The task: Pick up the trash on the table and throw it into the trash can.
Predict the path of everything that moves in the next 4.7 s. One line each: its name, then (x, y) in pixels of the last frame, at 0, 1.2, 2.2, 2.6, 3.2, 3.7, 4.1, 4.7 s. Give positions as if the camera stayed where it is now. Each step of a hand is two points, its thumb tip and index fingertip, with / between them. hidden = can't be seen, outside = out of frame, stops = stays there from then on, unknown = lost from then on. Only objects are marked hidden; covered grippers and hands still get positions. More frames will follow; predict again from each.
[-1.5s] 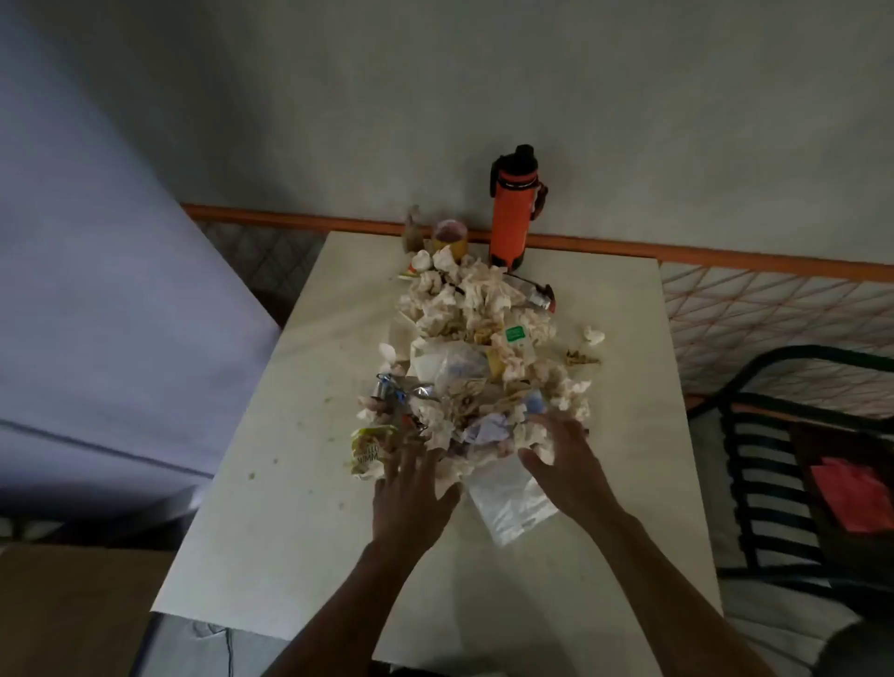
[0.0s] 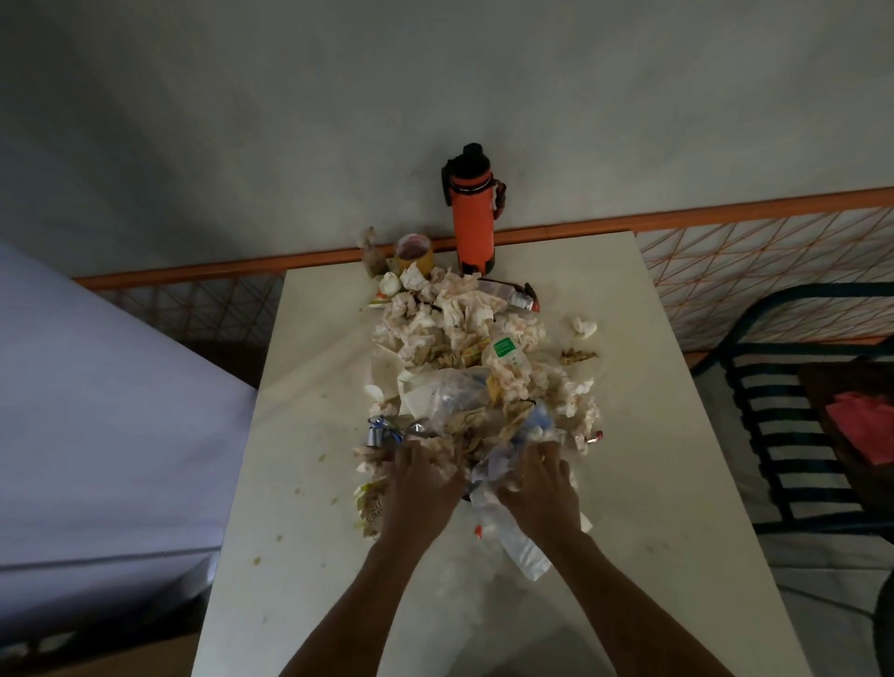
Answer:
yellow-green snack wrapper: (370, 503) hidden (367, 505) (344, 521) (356, 526) (349, 535) (337, 539) (337, 539)
bunch of crumpled beige tissues: (439, 454) (388, 507) (409, 490) (416, 506) (426, 532) (431, 509) (436, 489) (440, 478)
wad of bluish paper and tissues: (500, 462) (475, 497) (503, 498) (491, 478) (488, 488) (510, 475) (494, 447) (503, 414)
left hand: (466, 470)/(436, 452) (373, 472)/(367, 505) (422, 516)/(415, 504) (393, 525)/(391, 519) (432, 527)/(420, 499) (424, 539)/(416, 534) (447, 483)/(439, 469) (452, 466)/(446, 466)
right hand: (497, 482)/(521, 451) (461, 519)/(485, 452) (517, 478)/(520, 494) (486, 491)/(500, 460) (487, 493)/(497, 485) (509, 482)/(519, 488) (480, 454)/(504, 398) (513, 419)/(508, 396)

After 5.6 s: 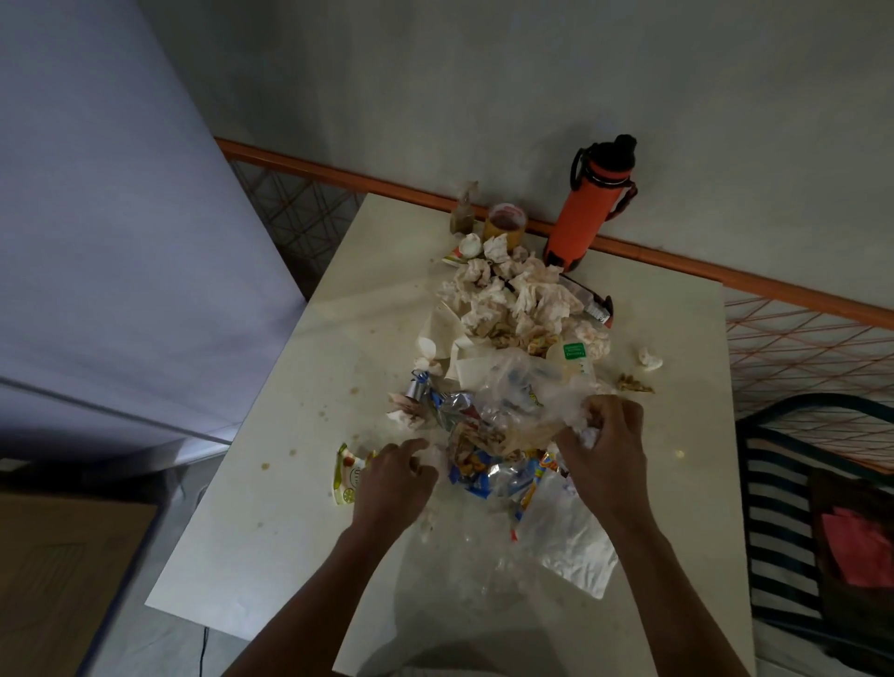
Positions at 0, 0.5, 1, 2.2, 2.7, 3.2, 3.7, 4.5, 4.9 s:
yellow-green snack wrapper: (348, 475) (350, 478) (358, 479) (361, 479) (361, 481) (326, 469) stops
bunch of crumpled beige tissues: (427, 458) (434, 475) (435, 480) (415, 465) (422, 473) (420, 513) (412, 499) (418, 522) (415, 533)
wad of bluish paper and tissues: (580, 430) (570, 434) (545, 431) (445, 471) (459, 467) (514, 466) (547, 516) (558, 542) (556, 549)
crumpled plastic bag with blue print: (528, 391) (520, 391) (509, 398) (465, 408) (473, 406) stops
flat clear plastic pouch: (570, 539) (570, 539) (570, 539) (570, 539) (570, 539) (570, 539) (574, 567) (565, 525) (562, 510)
left hand: (429, 465)/(428, 437) (431, 487)/(432, 463) (426, 489)/(424, 478) (422, 488)/(427, 472) (425, 497)/(424, 467) (410, 508)/(420, 502) (426, 497)/(417, 509) (418, 514)/(435, 502) (416, 522)/(432, 513)
right hand: (561, 434)/(581, 413) (545, 429)/(551, 411) (521, 444)/(531, 408) (438, 477)/(432, 436) (458, 468)/(467, 453) (511, 470)/(520, 452) (533, 484)/(542, 489) (558, 526)/(563, 533) (576, 521)/(564, 537)

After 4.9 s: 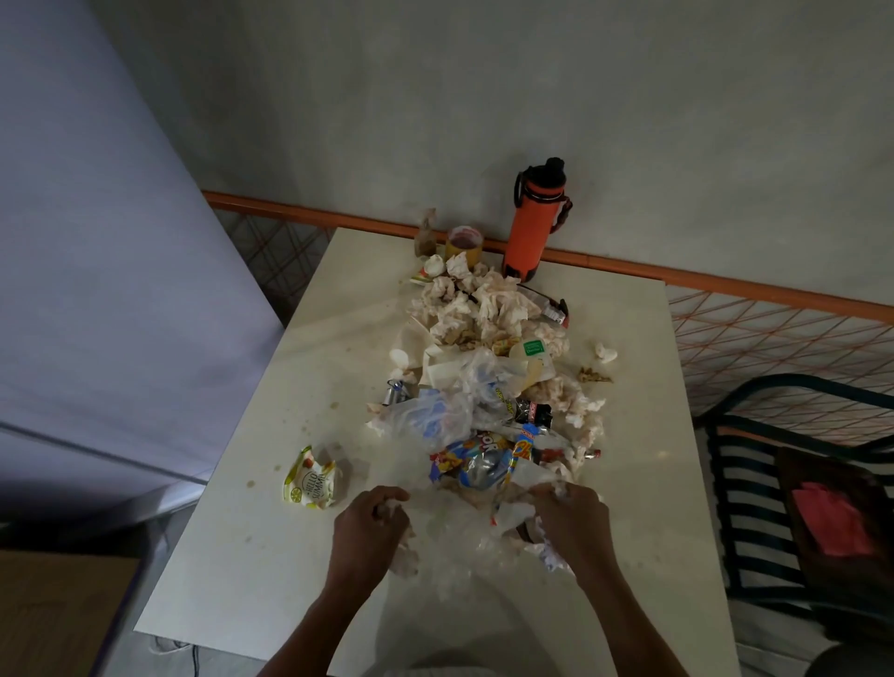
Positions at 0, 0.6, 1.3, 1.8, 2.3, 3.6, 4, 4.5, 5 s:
bunch of crumpled beige tissues: (397, 522) (408, 519) (430, 530) (467, 663) outside outside outside outside outside
wad of bluish paper and tissues: (528, 521) (558, 542) (572, 567) (602, 619) outside outside outside outside outside
flat clear plastic pouch: (531, 486) (540, 490) (555, 498) (549, 510) stops
left hand: (397, 513)/(411, 502) (408, 507)/(419, 500) (434, 517)/(444, 510) (453, 633)/(471, 625) outside outside outside outside outside
right hand: (544, 494)/(533, 508) (560, 512)/(560, 512) (567, 539)/(578, 557) (588, 563)/(574, 570) (581, 631)/(564, 601) outside outside outside outside

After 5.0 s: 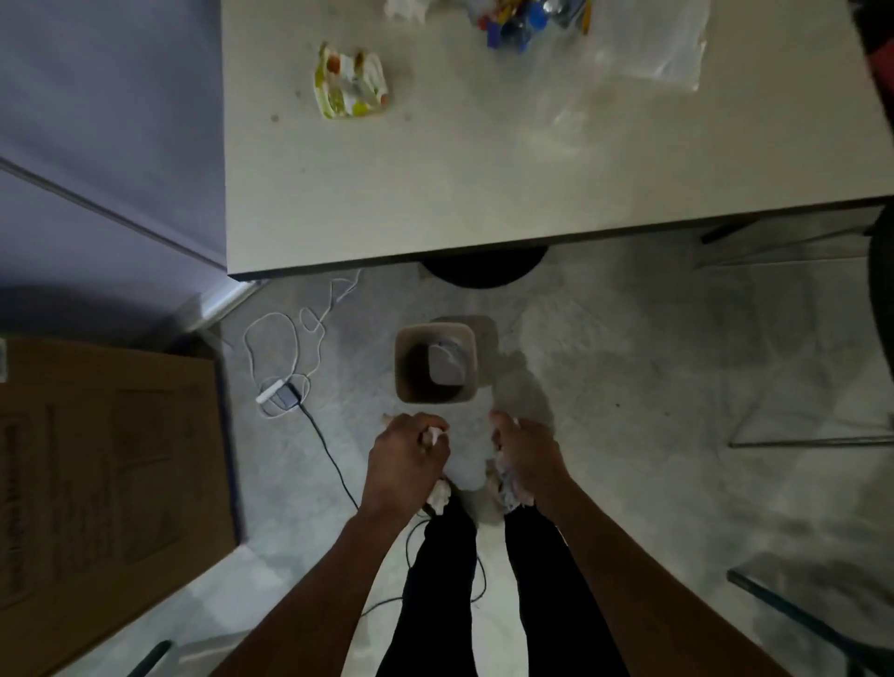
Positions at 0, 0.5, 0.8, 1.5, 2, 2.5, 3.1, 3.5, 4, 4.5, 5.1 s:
bunch of crumpled beige tissues: (434, 444) (444, 406) (437, 361) (449, 355) (449, 355) hidden hidden hidden hidden hidden hidden
wad of bluish paper and tissues: (506, 482) (472, 418) (457, 374) (447, 362) (447, 362) hidden hidden hidden hidden hidden hidden
left hand: (443, 439)/(447, 427) (451, 407)/(447, 400) (440, 363)/(434, 358) (451, 385)/(453, 382) (469, 400)/(460, 368) (547, 385)/(545, 337) (695, 253)/(709, 184) (756, 5)/outside outside outside outside
right hand: (489, 411)/(494, 447) (483, 382)/(477, 391) (465, 348)/(461, 348) (470, 371)/(459, 364) (503, 387)/(494, 370) (605, 346)/(596, 312) (816, 213)/(804, 165) outside outside outside outside

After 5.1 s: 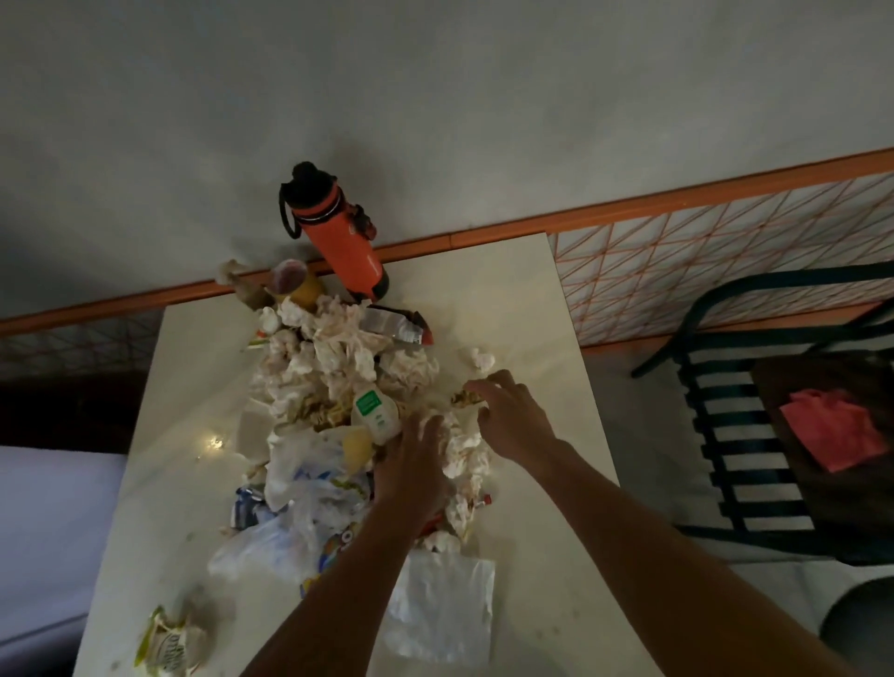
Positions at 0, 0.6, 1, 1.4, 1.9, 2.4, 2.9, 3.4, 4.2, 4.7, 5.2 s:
clump of stained tissues: (426, 427) (431, 421) (435, 394) (435, 401) (431, 404) (460, 451) (447, 455) (425, 483) (431, 482) (443, 523) (426, 504)
bunch of white tissue scraps: (482, 362) (482, 362) (482, 362) (479, 364) (499, 398) (496, 431) (485, 453) (469, 488) (468, 516) (477, 516) (519, 510)
left hand: (448, 467)/(436, 412) (441, 444)/(432, 425) (453, 418)/(458, 392) (449, 417)/(452, 400) (434, 398)/(438, 405) (464, 459)/(453, 438) (443, 450)/(449, 440) (429, 492)/(415, 497) (430, 483)/(427, 471) (455, 528)/(445, 505) (430, 513)/(418, 509)
right hand: (487, 410)/(465, 384) (476, 403)/(476, 401) (509, 365)/(497, 362) (474, 366)/(476, 348) (506, 410)/(499, 405) (486, 441)/(487, 424) (489, 467)/(470, 431) (460, 508)/(471, 474) (472, 539)/(464, 504) (464, 520)/(470, 510) (508, 527)/(500, 513)

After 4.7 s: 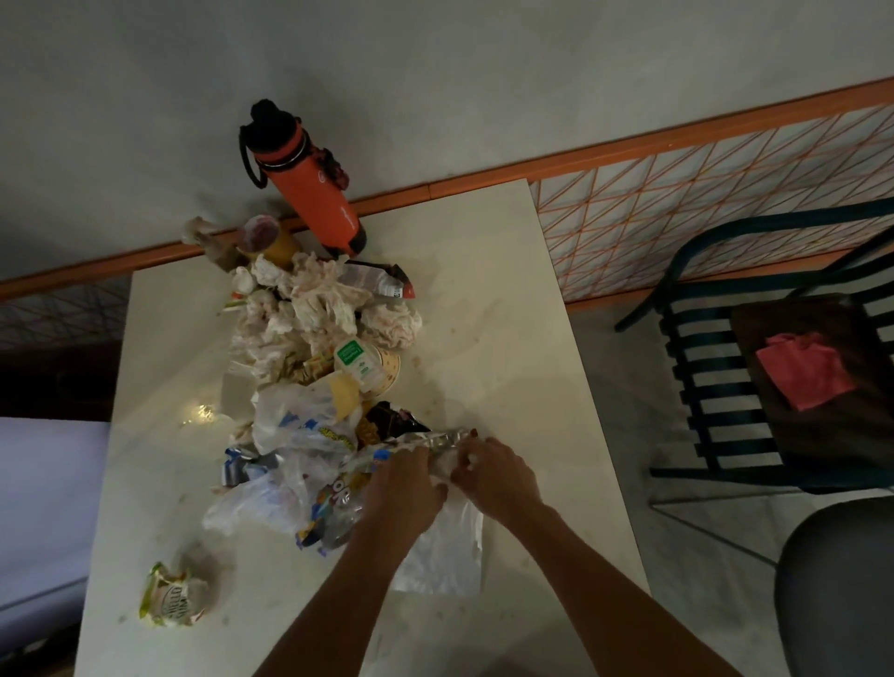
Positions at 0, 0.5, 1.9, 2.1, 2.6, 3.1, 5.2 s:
clump of stained tissues: (430, 472) (413, 456) outside outside outside outside (352, 669)
bunch of white tissue scraps: (464, 463) (504, 459) hidden hidden outside outside outside
left hand: (442, 475)/(432, 454) (416, 461)/(404, 457) outside outside outside outside (357, 666)/(360, 661)
right hand: (451, 467)/(456, 458) (492, 470)/(484, 458) outside outside outside outside (366, 667)/(370, 661)

